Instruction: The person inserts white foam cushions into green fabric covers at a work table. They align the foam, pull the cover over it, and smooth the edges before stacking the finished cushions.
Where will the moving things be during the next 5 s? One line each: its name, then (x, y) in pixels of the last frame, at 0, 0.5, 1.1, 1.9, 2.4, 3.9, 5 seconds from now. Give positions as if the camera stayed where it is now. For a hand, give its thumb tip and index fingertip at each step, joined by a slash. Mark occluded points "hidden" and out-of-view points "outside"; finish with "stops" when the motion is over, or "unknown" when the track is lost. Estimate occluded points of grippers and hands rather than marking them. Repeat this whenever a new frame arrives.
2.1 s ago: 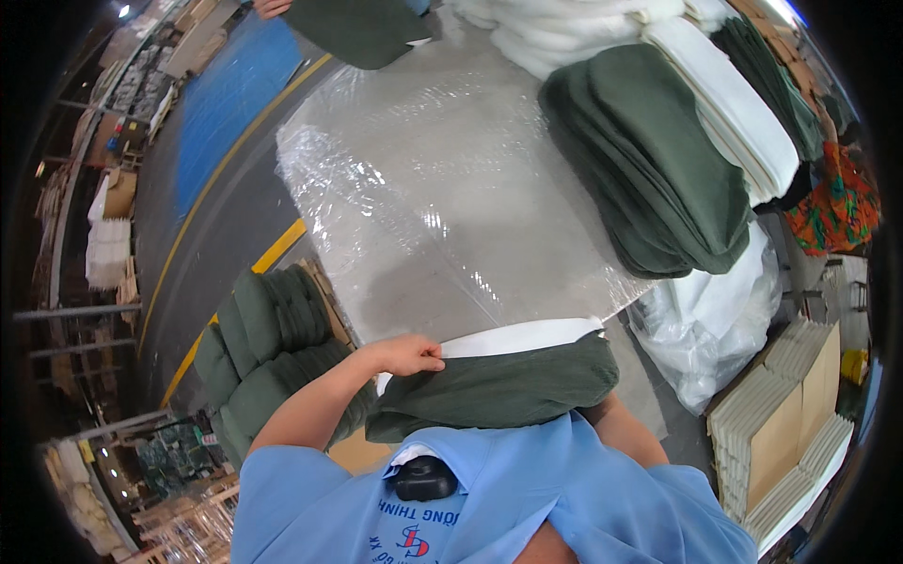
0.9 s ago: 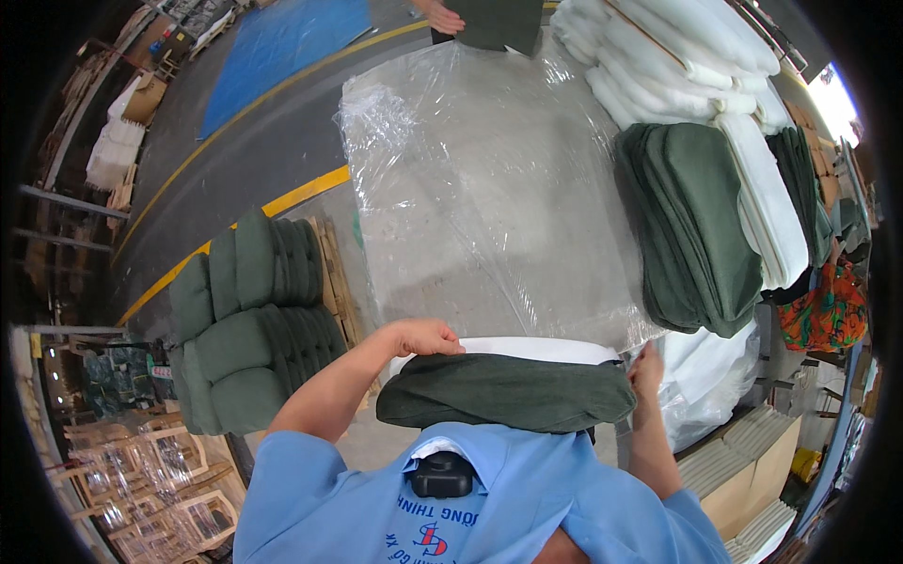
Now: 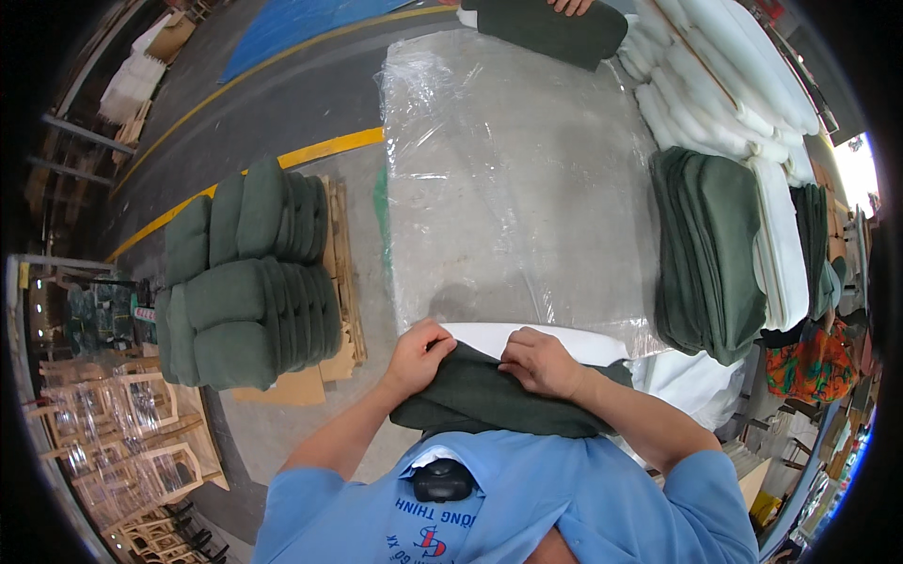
green fabric cushion cover with white foam insert: (501, 391) (504, 390) (497, 391) (503, 394) (496, 393) (512, 391) (523, 387)
left hand: (453, 343)/(448, 342) (456, 346)/(457, 347) (436, 361)/(437, 357) (456, 343)/(455, 345) (456, 365)/(446, 363) (455, 342)/(443, 335) (470, 368)/(476, 354)
right hand: (503, 365)/(508, 359) (487, 364)/(485, 358) (490, 361)/(487, 355) (495, 334)/(484, 344) (493, 335)/(482, 346) (475, 354)/(477, 352) (516, 365)/(516, 349)

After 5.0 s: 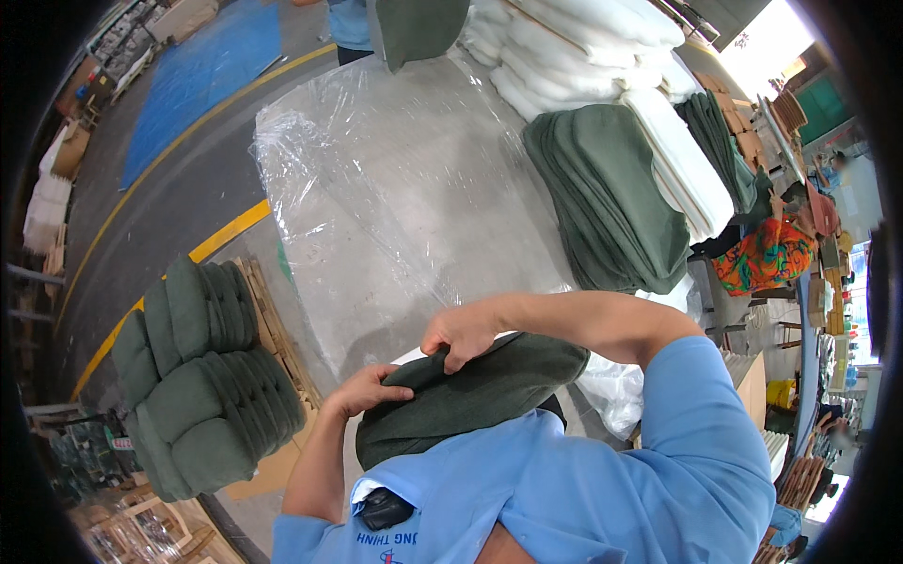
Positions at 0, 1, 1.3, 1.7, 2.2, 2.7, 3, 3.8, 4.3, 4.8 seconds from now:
green fabric cushion cover with white foam insert: (468, 393) (467, 366) (453, 367) (437, 339) (511, 255) (511, 358) (483, 372) (493, 384) (526, 398) (532, 402)
left hand: (412, 395)/(415, 380) (400, 372)/(392, 369) (317, 395)/(314, 399) (421, 356)/(408, 343) (484, 246)/(481, 255) (493, 348)/(493, 328) (468, 351)/(470, 333) (533, 340)/(523, 356) (542, 341)/(533, 344) (552, 359)/(549, 356)
right hand: (451, 377)/(446, 362) (461, 312)/(464, 302) (440, 303)/(446, 299) (457, 273)/(463, 281) (472, 300)/(454, 293) (543, 336)/(524, 320) (522, 357)/(505, 341) (565, 357)/(552, 348) (577, 366)/(564, 363) (569, 363)/(560, 357)

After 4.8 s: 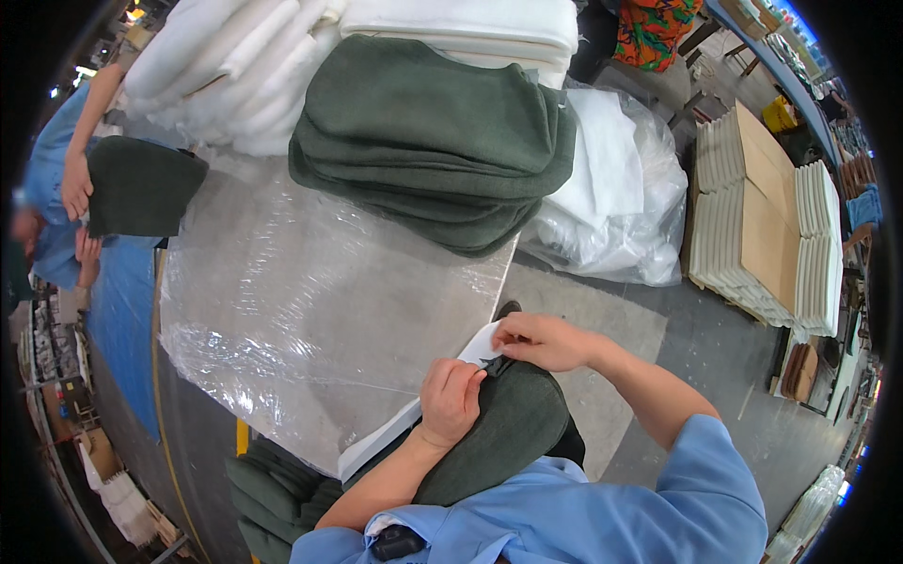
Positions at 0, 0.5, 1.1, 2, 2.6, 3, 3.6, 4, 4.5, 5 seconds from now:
green fabric cushion cover with white foam insert: (491, 430) (477, 427) (475, 415) (489, 418) (487, 418) (476, 419) (456, 425) (458, 435) (459, 438) (468, 435)
left hand: (482, 372)/(476, 372) (472, 357)/(463, 358) (457, 366)/(448, 368) (471, 359)/(461, 361) (484, 349)/(474, 350) (480, 349)/(472, 346) (466, 351)/(456, 353) (472, 366)/(463, 368) (471, 367)/(466, 363) (497, 361)/(480, 366)
right hand: (507, 356)/(496, 353) (490, 345)/(486, 341) (528, 349)/(499, 352) (521, 361)/(500, 365) (513, 370)/(495, 372) (495, 372)/(482, 372) (500, 335)/(494, 335) (502, 356)/(495, 360) (506, 362)/(507, 357) (507, 353)/(506, 360)

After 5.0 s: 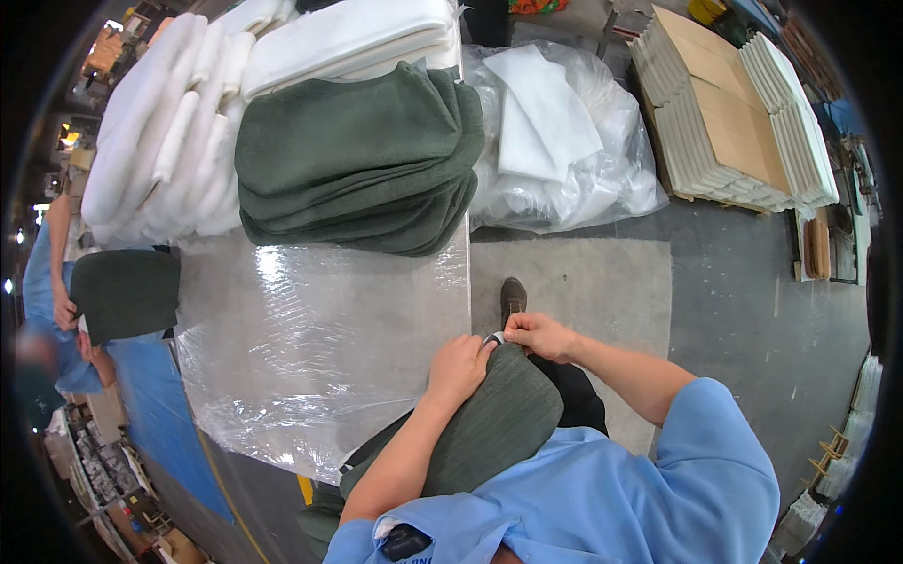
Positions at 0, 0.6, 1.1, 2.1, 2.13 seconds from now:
right hand: (501, 333)/(503, 340) (513, 332)/(513, 341) (503, 338)/(507, 343) (487, 367)/(486, 370) (485, 368)/(484, 371)

